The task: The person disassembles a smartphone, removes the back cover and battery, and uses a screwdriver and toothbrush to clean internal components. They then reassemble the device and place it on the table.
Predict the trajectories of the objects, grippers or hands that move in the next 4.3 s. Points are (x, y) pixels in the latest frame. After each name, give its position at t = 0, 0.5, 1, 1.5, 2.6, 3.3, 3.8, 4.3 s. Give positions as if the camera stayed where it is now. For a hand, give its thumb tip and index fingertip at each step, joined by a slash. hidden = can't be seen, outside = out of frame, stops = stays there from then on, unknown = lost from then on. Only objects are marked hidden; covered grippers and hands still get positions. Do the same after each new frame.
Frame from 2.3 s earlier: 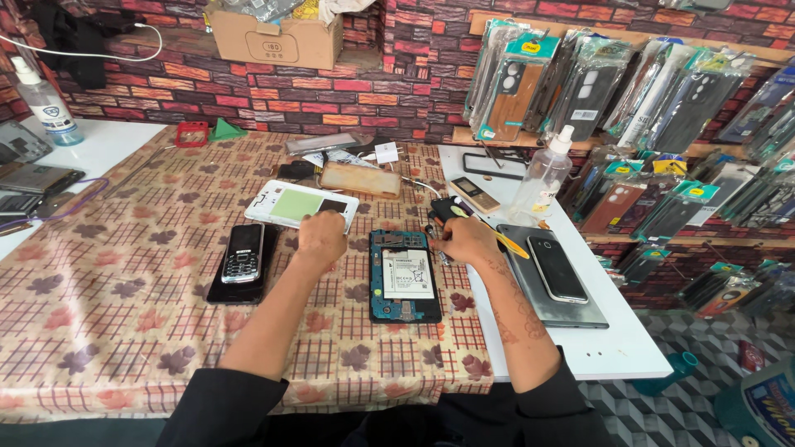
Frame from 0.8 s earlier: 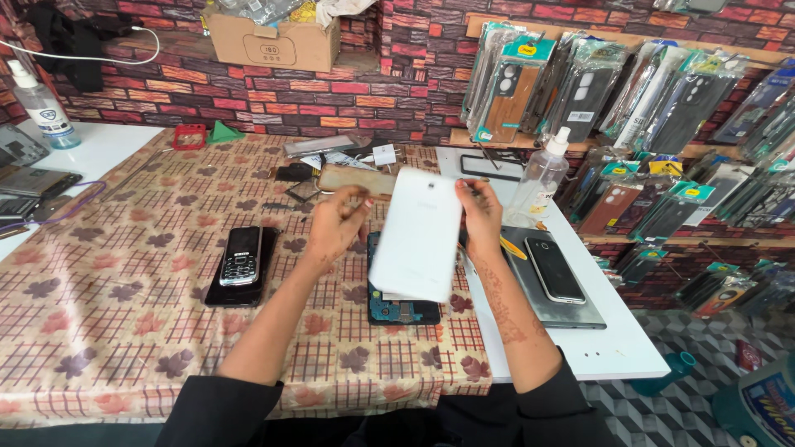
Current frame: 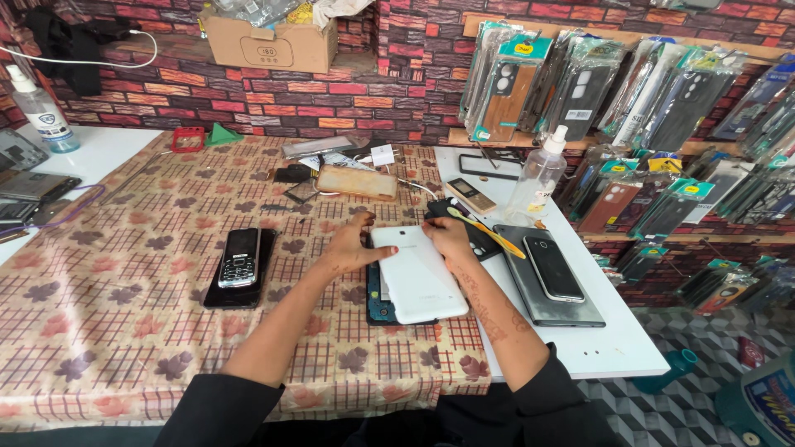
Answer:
white tablet back cover: (417, 273) (404, 271) (401, 277) (396, 281) (393, 267) (422, 238) (401, 209) (392, 199)
white tablet with cracked screen: (383, 288) (404, 320) hidden hidden hidden hidden hidden hidden
left hand: (394, 255)/(368, 215) (390, 264)/(368, 215) (389, 270)/(367, 227) (386, 270)/(364, 227) (370, 213)/(370, 211) (397, 256)/(397, 254) (375, 232)/(378, 228) (364, 223)/(365, 219)
right hand: (424, 226)/(424, 226) (422, 223)/(427, 224) (412, 229)/(424, 226) (411, 226)/(429, 224) (416, 214)/(412, 223) (451, 193)/(444, 195) (420, 219)/(419, 217) (407, 225)/(409, 219)

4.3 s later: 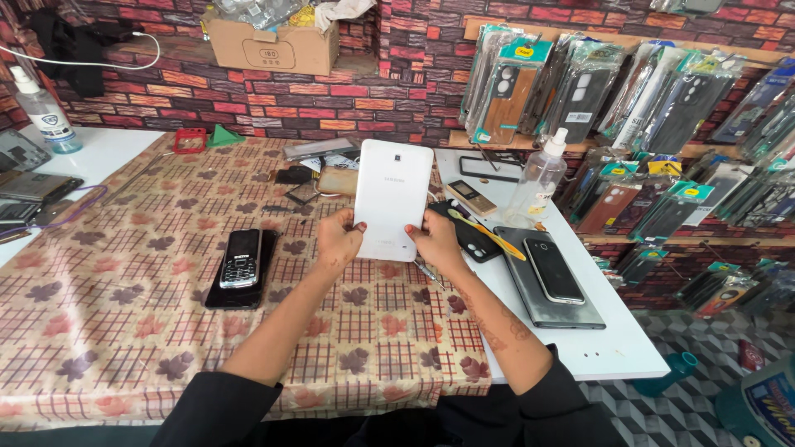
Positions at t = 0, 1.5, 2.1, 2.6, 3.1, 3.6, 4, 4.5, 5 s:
white tablet back cover: (391, 200) (364, 198) (371, 203) (386, 203) hidden hidden hidden hidden hidden
white tablet with cracked screen: hidden (367, 186) (374, 190) (387, 199) (227, 223) (226, 258) stops
grey Samsung tablet: (544, 283) (544, 283) (544, 283) (544, 283) (544, 283) (544, 283) (544, 283) (544, 283) (552, 236)
black smartphone with silver rim: (553, 269) (553, 269) (553, 269) (553, 269) (553, 269) (553, 269) (549, 268) (558, 267) (595, 229)
left hand: (363, 224)/(364, 219) (330, 184)/(304, 147) (333, 183)/(330, 173) (344, 203)/(357, 196) (218, 256)/(233, 239) (218, 313)/(239, 277) (246, 318)/(236, 275) (324, 291)/(323, 278) (504, 290)/(474, 244)
right hand: (406, 226)/(408, 219) (421, 219)/(420, 210) (422, 219)/(423, 209) (428, 209)/(437, 195) (449, 197)/(457, 207) (452, 216)/(467, 217) (534, 250)/(561, 240) (535, 261)/(551, 257) (571, 222)/(604, 195)

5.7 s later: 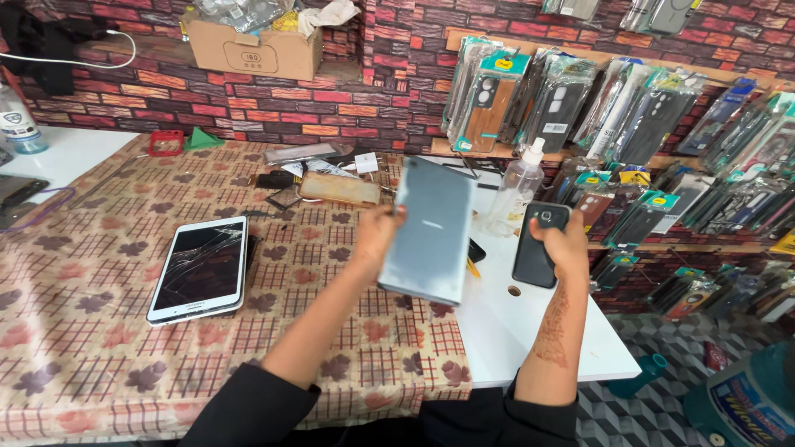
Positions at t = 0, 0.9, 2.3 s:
grey Samsung tablet: (427, 231) (323, 239) (372, 263)
black smartphone with silver rim: (540, 245) (521, 268) (521, 268)
small silver screwdriver: (398, 268) (398, 268) (420, 241)
left hand: (401, 217)/(407, 217) (310, 201)/(301, 204) (351, 231)/(352, 228)
right hand: (529, 222)/(551, 214) (510, 256)/(518, 238) (407, 239)/(405, 240)

